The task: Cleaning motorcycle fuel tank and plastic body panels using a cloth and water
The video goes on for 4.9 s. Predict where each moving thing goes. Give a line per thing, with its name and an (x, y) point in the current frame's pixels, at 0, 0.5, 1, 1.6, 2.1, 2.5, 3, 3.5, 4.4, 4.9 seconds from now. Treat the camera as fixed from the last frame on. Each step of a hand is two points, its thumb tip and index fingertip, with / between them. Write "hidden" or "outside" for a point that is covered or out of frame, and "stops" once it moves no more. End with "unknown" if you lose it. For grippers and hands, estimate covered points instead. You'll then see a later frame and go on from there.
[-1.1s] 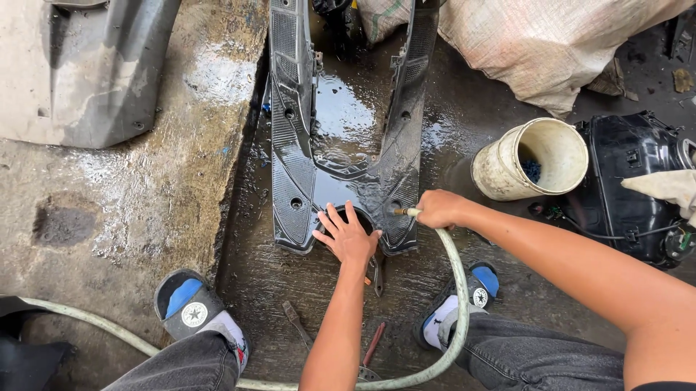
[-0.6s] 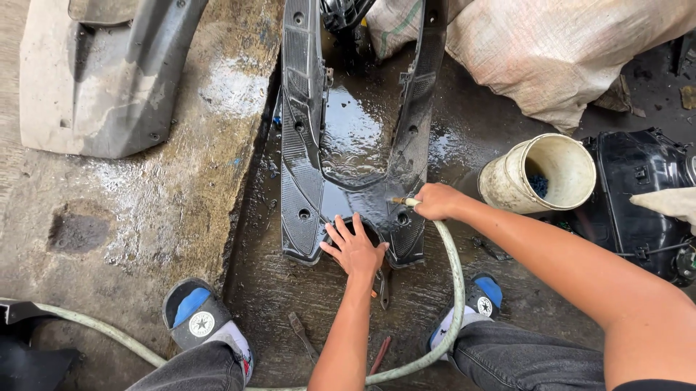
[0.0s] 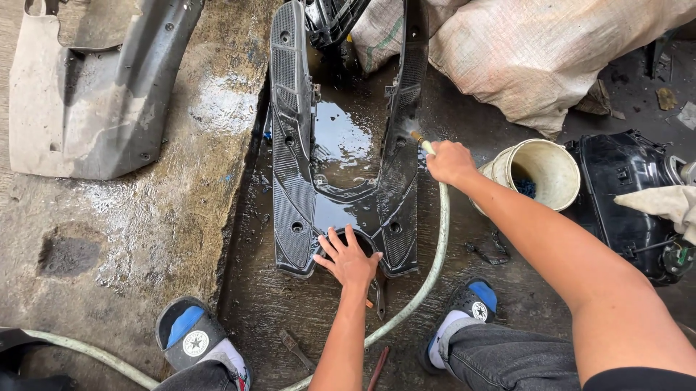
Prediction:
pale green water hose with brass nozzle: (438, 263) (443, 276) (442, 261) (426, 221) (440, 254) (440, 263) (426, 296) (418, 292) (401, 281) (436, 326)
left hand: (378, 256)/(347, 227) (378, 254)/(349, 227) (379, 254)/(349, 226) (381, 254)/(350, 226) (378, 253)/(347, 225) (376, 252)/(345, 226) (349, 247)/(311, 237) (257, 246)/(256, 239) (299, 232)/(293, 227) (336, 217)/(339, 230)
right hand: (430, 159)/(429, 155) (414, 181)/(415, 177) (432, 166)/(435, 166) (435, 120)/(437, 117) (413, 162)/(414, 161) (403, 179)/(405, 177) (346, 236)/(343, 232) (330, 239)/(327, 236) (343, 184)/(343, 175) (369, 249)/(369, 240)

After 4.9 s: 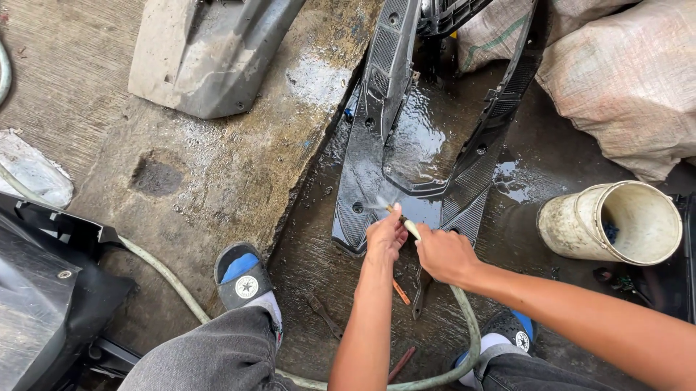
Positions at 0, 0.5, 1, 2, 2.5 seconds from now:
pale green water hose with brass nozzle: (474, 337) (474, 346) (461, 371) outside outside
small orange-handled brush: (399, 290) (399, 290) (399, 290) (376, 274) (412, 270)
left hand: (394, 205)/(393, 218) (397, 210)/(403, 214) (383, 218)/(380, 225) (350, 208)/(349, 210) (400, 262)/(381, 268)
right hand: (424, 242)/(425, 234) (428, 249)/(427, 234) (420, 270)/(418, 251) (384, 282)/(389, 276) (413, 276)/(416, 271)

